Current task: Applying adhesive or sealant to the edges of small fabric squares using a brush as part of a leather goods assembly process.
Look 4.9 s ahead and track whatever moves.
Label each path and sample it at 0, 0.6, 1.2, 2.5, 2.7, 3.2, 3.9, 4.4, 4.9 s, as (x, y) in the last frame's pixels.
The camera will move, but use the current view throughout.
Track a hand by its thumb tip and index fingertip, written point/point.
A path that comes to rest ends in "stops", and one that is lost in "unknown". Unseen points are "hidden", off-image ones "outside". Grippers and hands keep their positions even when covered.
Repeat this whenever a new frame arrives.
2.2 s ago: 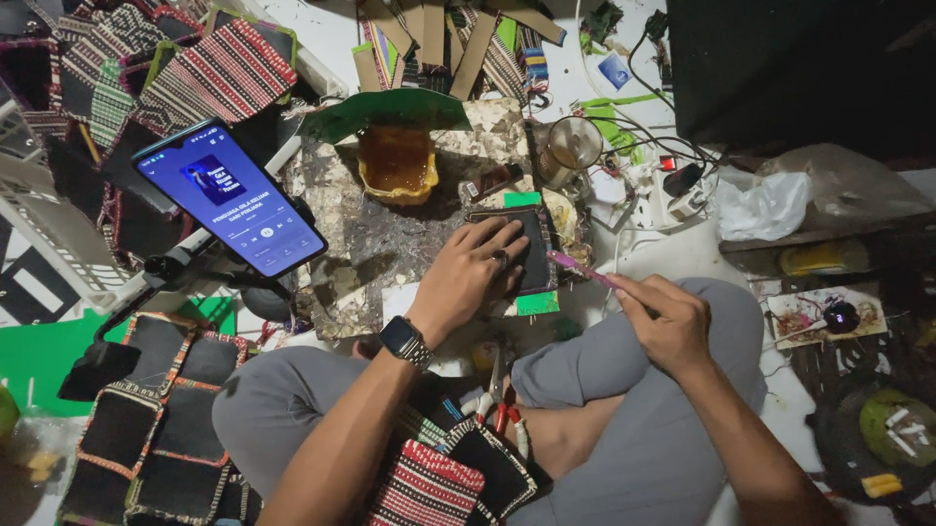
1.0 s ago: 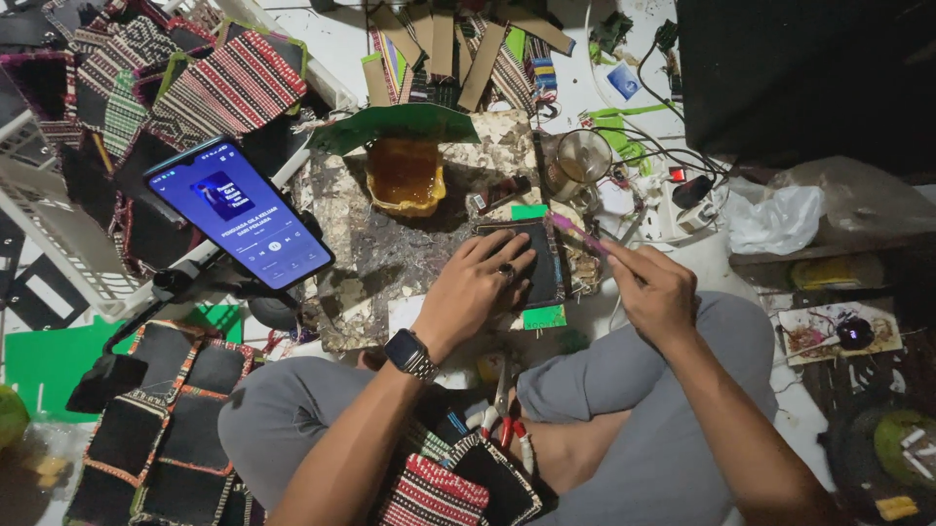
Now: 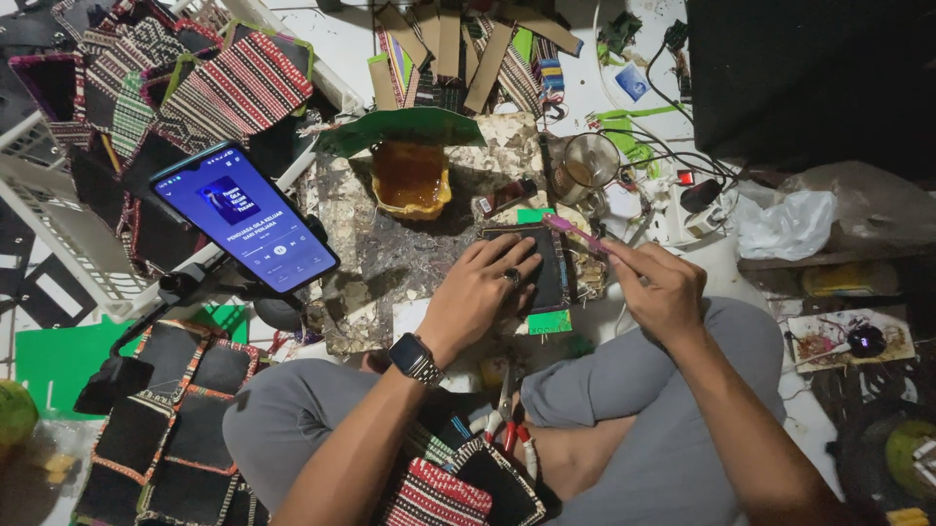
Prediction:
pink toothbrush: (584, 237) (596, 234) (590, 236) (605, 255) (590, 240) (609, 256) (606, 296) (602, 328) (650, 295)
black fabric square with woven edges: (528, 269) (528, 271) (527, 270) (525, 270) (525, 270) (527, 270) (526, 270) (524, 271) (509, 296)
left hand: (526, 288)/(538, 260) (527, 287)/(540, 260) (528, 288)/(539, 261) (526, 288)/(537, 259) (527, 288)/(537, 259) (527, 287)/(539, 259) (526, 285)/(538, 259) (526, 284)/(538, 259) (507, 332)/(515, 312)
right hand: (615, 258)/(605, 244) (625, 262)/(614, 245) (618, 261)/(607, 244) (637, 278)/(627, 262) (621, 262)/(611, 247) (638, 277)/(628, 261) (644, 315)/(630, 298) (643, 343)/(631, 330) (674, 326)/(666, 307)

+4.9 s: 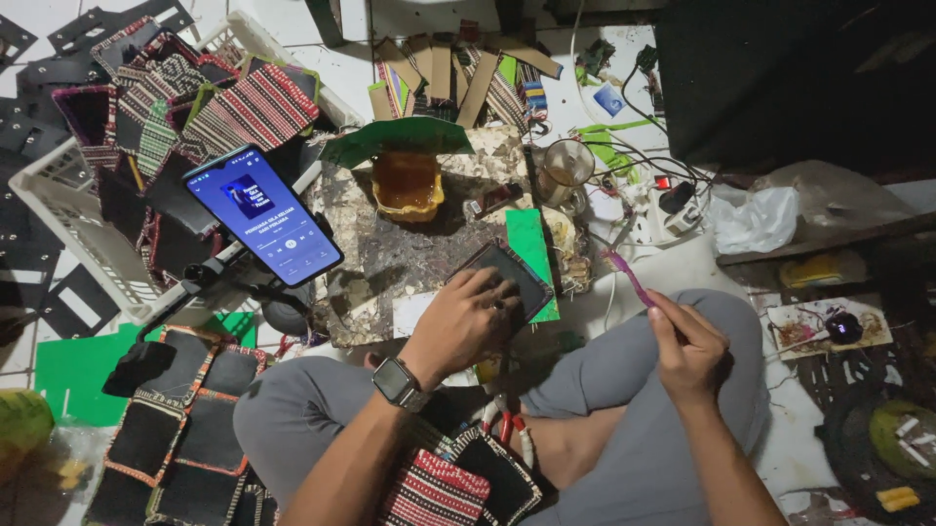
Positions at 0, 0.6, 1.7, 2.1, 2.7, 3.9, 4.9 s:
pink toothbrush: (632, 279) (628, 276) (450, 181) (424, 179) (488, 204) (586, 259) (591, 256)
black fabric square with woven edges: (503, 286) (506, 264) (500, 250) (510, 262) (517, 254) stops
left hand: (502, 320)/(509, 302) (526, 293)/(526, 252) (528, 285)/(523, 275) (522, 292)/(509, 288) (516, 281)/(527, 254) stops
right hand: (656, 306)/(647, 290) (652, 304)/(644, 289) (489, 199)/(480, 191) (454, 190)/(448, 189) (534, 221)/(521, 207) (623, 272)/(611, 259) (621, 269)/(608, 255)

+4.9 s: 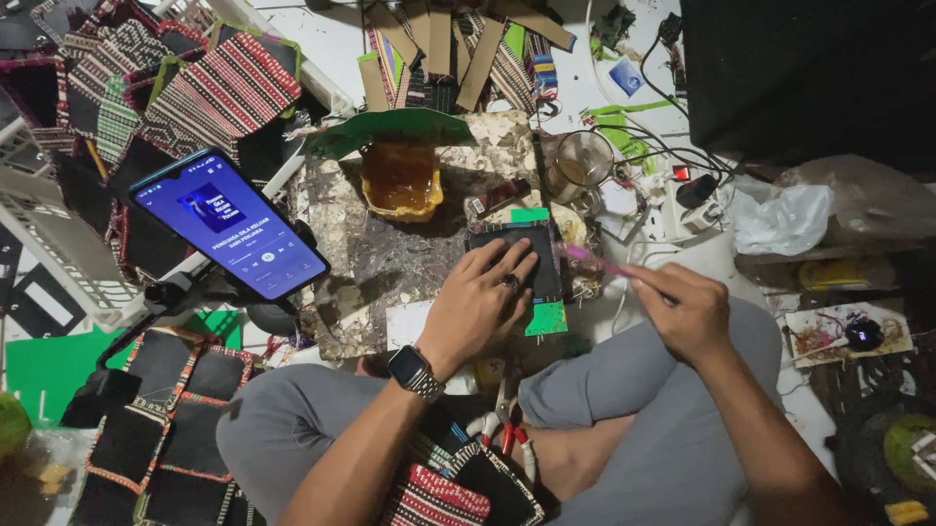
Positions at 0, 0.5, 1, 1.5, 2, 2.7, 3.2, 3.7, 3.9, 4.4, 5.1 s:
pink toothbrush: (601, 263) (606, 299) (606, 304) (585, 313) (607, 306) (605, 301) (599, 282) (595, 261) (603, 306) (623, 310) (630, 298)
left hand: (525, 295)/(536, 256) (526, 294)/(535, 258) (525, 295)/(536, 258) (524, 296)/(535, 259) (523, 295)/(534, 258) (525, 295)/(534, 258) (524, 294)/(533, 257) (524, 295)/(532, 258) (523, 295)/(534, 258) (511, 297)/(528, 264) (519, 314)/(517, 272)
right hand: (634, 279)/(620, 264) (648, 304)/(633, 293) (646, 316)/(630, 304) (634, 327)/(618, 315) (648, 329)/(633, 313) (643, 327)/(628, 312) (632, 303)/(621, 287) (623, 280)/(611, 266) (638, 324)/(623, 307) (648, 331)/(638, 316) (652, 319)/(643, 302)

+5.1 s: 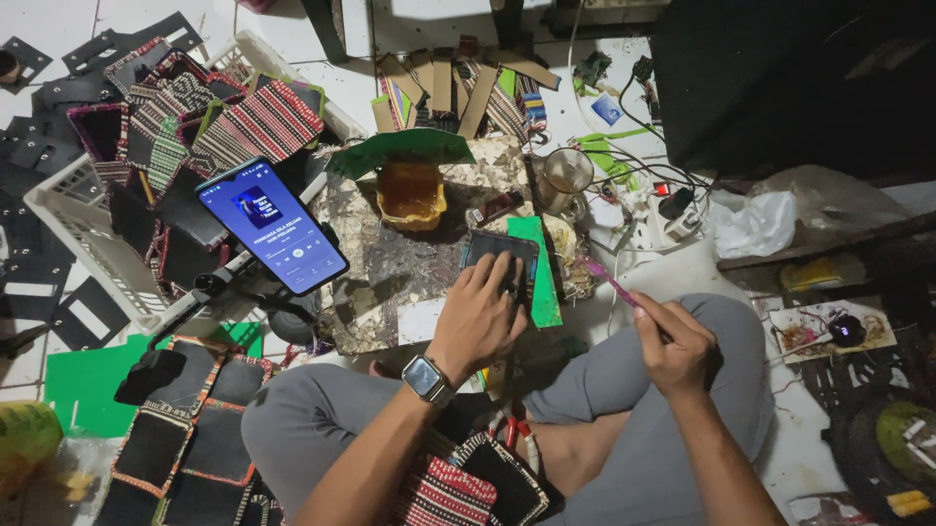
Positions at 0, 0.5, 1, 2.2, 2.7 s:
pink toothbrush: (619, 288) (616, 280) (575, 233) (466, 206) (615, 215)
black fabric square with woven edges: (503, 269) (508, 267) (519, 262) stops
left hand: (520, 307)/(517, 270) (516, 283)/(525, 252) (531, 280)/(531, 247) (534, 287)/(526, 262) (522, 274)/(527, 252)
right hand: (639, 306)/(631, 291) (642, 303)/(632, 289) (594, 251)/(586, 238) (507, 218)/(495, 207) (648, 243)/(638, 227)

